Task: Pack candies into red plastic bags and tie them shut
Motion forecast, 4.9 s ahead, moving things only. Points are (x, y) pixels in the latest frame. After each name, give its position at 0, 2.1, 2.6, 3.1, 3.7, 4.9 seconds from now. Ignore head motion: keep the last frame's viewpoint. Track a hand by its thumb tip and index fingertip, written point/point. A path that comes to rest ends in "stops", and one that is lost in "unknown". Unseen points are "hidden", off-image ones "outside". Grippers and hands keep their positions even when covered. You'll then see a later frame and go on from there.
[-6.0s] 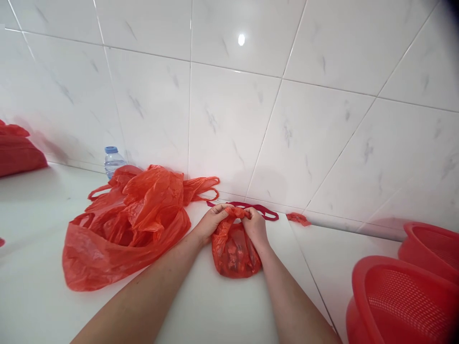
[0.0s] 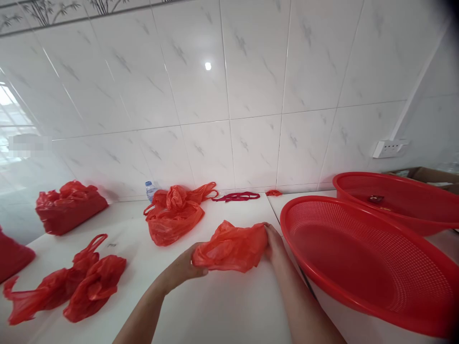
red plastic bag: (231, 247) (220, 250) (219, 250) (227, 250) (228, 246) (232, 244)
left hand: (208, 268)/(210, 243) (201, 264)/(204, 230) (199, 261)/(208, 233) (212, 262)/(220, 243) (224, 251)/(233, 238) (199, 236)/(198, 237)

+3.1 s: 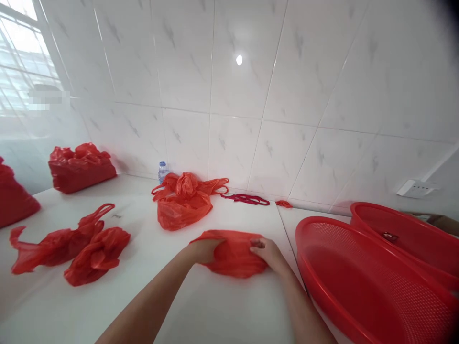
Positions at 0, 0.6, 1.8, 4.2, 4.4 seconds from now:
red plastic bag: (233, 253) (237, 251) (239, 249) (249, 260) (244, 260)
red plastic colander basket: (373, 285) (373, 285) hidden (398, 246) (398, 246)
left hand: (217, 263)/(226, 245) (233, 254)/(243, 243) (208, 233)/(206, 233) (214, 234)/(215, 235) (207, 238)/(208, 238)

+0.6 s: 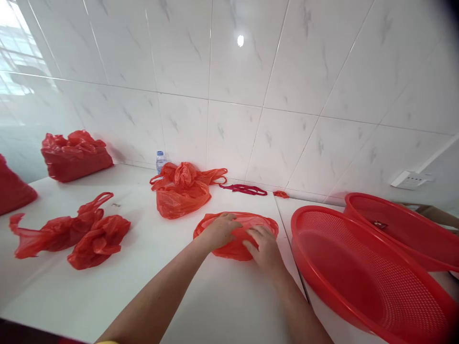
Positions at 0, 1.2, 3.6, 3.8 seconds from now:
red plastic bag: (236, 235) (238, 234) (246, 243) (242, 243)
red plastic colander basket: (367, 277) hidden (390, 232) (390, 232)
left hand: (232, 238)/(241, 228) (208, 218)/(206, 219) (213, 220)/(215, 221) (207, 222)/(208, 223)

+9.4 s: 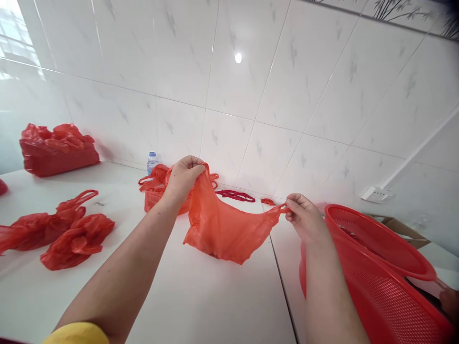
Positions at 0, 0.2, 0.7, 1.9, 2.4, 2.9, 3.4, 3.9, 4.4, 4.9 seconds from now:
red plastic bag: (229, 229) (231, 232) (231, 230) (227, 242) (229, 241) (226, 242) (225, 248) (227, 254) stops
left hand: (206, 169)/(204, 168) (202, 182)/(201, 173) (209, 231)/(209, 206) (212, 215)/(220, 216) (214, 218)/(216, 218) (211, 217)/(214, 218) (213, 219)/(215, 221) (226, 226)/(225, 223) (231, 234)/(228, 217) (222, 222)/(225, 221)
right hand: (286, 199)/(288, 199) (300, 205)/(296, 198) (254, 228)/(254, 212) (244, 221)/(240, 218) (247, 227)/(246, 228) (247, 223)/(247, 225) (252, 218)/(234, 226) (231, 227)/(228, 226) (231, 223)/(231, 230) (240, 223)/(230, 221)

